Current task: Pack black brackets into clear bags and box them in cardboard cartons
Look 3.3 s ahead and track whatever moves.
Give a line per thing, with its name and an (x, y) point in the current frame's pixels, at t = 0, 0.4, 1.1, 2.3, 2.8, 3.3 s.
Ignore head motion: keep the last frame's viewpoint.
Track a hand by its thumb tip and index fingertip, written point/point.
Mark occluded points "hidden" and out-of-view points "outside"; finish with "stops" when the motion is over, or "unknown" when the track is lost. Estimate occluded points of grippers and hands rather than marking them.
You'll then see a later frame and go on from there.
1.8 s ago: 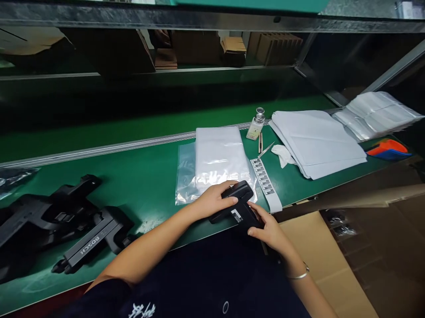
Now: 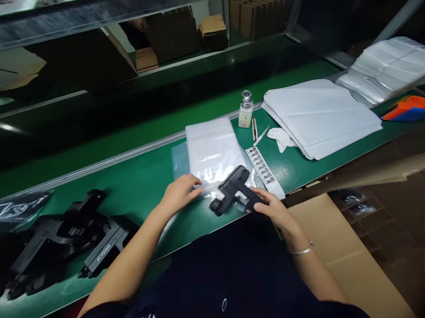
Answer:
black plastic bracket: (238, 192) (265, 182) (200, 216) (193, 179) (181, 177) (181, 205)
clear plastic bag: (183, 168) (180, 175) (170, 179) (169, 181) (179, 191) (189, 208)
left hand: (205, 187)/(203, 183) (188, 194)/(189, 198) (185, 194)/(186, 199) (197, 198)/(207, 192) (225, 211)/(238, 206) (180, 206)/(187, 182)
right hand: (251, 206)/(246, 191) (274, 195)/(270, 185) (216, 219)/(212, 211) (203, 199)/(208, 190) (196, 194)/(194, 173) (185, 212)/(182, 189)

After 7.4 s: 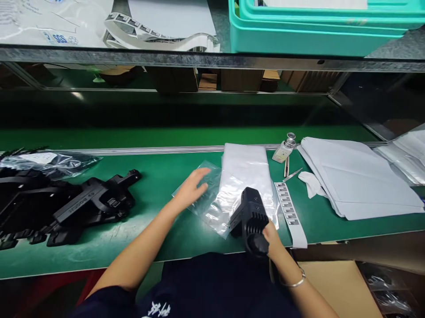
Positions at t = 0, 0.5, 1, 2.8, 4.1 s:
black plastic bracket: (252, 221) (271, 223) (289, 226) (253, 215) (229, 213)
clear plastic bag: (205, 194) (220, 195) (215, 181) stops
left hand: (209, 187)/(212, 175) (223, 165)/(222, 166) (250, 180)/(252, 169) unknown

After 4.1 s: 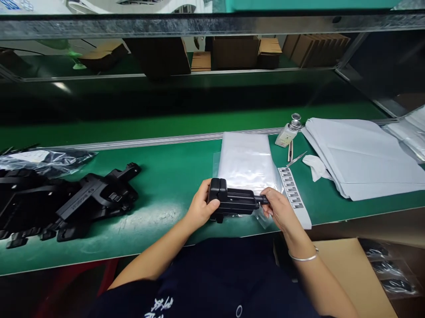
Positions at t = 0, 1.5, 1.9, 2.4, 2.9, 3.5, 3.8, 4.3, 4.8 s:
black plastic bracket: (234, 201) (238, 199) (242, 202) (243, 207) (226, 200) (228, 199) (227, 201) (223, 201) (230, 197)
left hand: (218, 197)/(217, 180) (224, 214)/(224, 188) (223, 216)/(224, 190) (236, 224)/(238, 194) (211, 193)/(212, 179) (214, 200)/(211, 181) (217, 208)/(211, 184) (211, 191)/(210, 180) (208, 180)/(215, 180)
right hand: (266, 189)/(261, 199) (255, 207)/(254, 190) (260, 210)/(259, 191) (259, 212)/(256, 190) (265, 203)/(261, 196) (263, 200)/(258, 197) (264, 198)/(258, 200) (260, 200)/(256, 193) (256, 195)/(255, 207)

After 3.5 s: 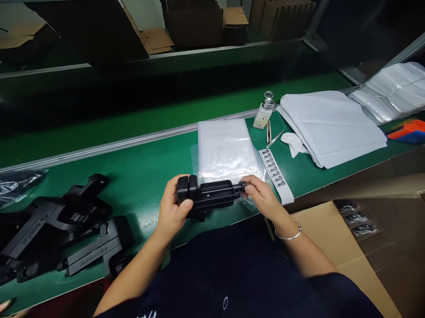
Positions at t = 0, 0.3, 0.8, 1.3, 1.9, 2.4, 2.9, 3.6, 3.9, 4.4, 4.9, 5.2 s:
black plastic bracket: (207, 194) (206, 197) (202, 197) (211, 191) (211, 188) (214, 187) (211, 187) (195, 174) (199, 176) (222, 189) (222, 189) (228, 190)
left hand: (190, 199)/(187, 179) (195, 206)/(187, 181) (186, 190)/(187, 178) (182, 179)/(193, 176) (182, 174)/(195, 173) (182, 175)/(196, 172) (182, 176)/(194, 172) (175, 166)/(189, 168) (175, 166)/(189, 169) (215, 199)/(209, 160) (210, 198)/(205, 163) (205, 211)/(196, 170)
right hand: (244, 187)/(239, 185) (244, 185)/(239, 188) (241, 188)/(236, 182) (237, 183)/(239, 195) (233, 184)/(234, 181) (238, 178)/(236, 180) (237, 181)/(235, 178) (211, 217)/(199, 213) (221, 205)/(220, 180) (230, 198)/(223, 182) (243, 183)/(232, 174) (244, 201)/(246, 178)

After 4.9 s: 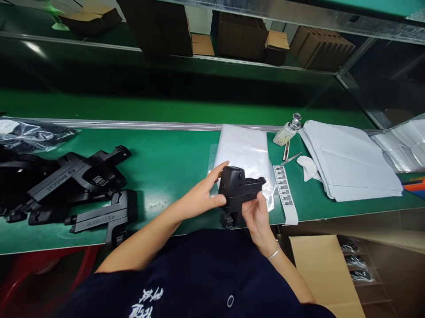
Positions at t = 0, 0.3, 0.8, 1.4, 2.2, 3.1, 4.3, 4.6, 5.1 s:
black plastic bracket: (238, 191) (243, 194) (232, 199) (220, 198) hidden (205, 178) (196, 171) (192, 173) (195, 187)
white strip of labels: (285, 192) (285, 192) (285, 192) (285, 192) (284, 189) (293, 200) (270, 190) stops
small barcode sticker: hidden hidden hidden hidden hidden hidden (299, 190) (286, 182) (205, 185)
left hand: (230, 196)/(229, 163) (220, 207)/(217, 167) (213, 184)/(222, 193) (212, 179)/(222, 189) unknown
right hand: (260, 191)/(249, 180) (258, 209)/(262, 187) (259, 197)/(254, 190) (227, 214)/(240, 200) (287, 205)/(291, 200) (300, 224)/(301, 219) (303, 192)/(300, 193) (289, 183)/(287, 184) (212, 179)/(215, 185)

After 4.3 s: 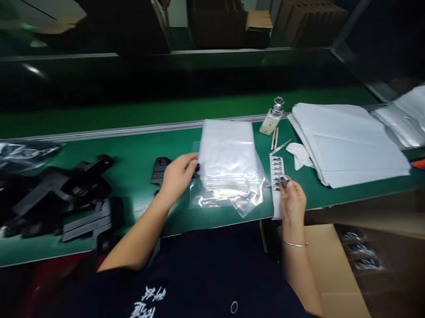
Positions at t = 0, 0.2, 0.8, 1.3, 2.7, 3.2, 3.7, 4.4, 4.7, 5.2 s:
black plastic bracket: (166, 172) (171, 174) (169, 189) (164, 191) (159, 191) (163, 191) (162, 191) (164, 190) (165, 190) (163, 195)
small barcode sticker: (284, 180) (268, 174) (180, 186) (176, 189) (176, 189) (177, 189) (177, 190) (180, 189) (178, 190) (175, 193)
left hand: (198, 166)/(203, 160) (160, 174)/(167, 166) (166, 193)/(174, 182) (167, 191)/(174, 182) unknown
right hand: (288, 182)/(287, 184) (271, 174)/(270, 176) (187, 179)/(190, 184) (180, 181)/(184, 187) (179, 181)/(183, 187) (181, 181)/(184, 186) (180, 182)/(183, 187) (187, 174)/(190, 176) (187, 175)/(189, 176) (185, 187)/(179, 177)

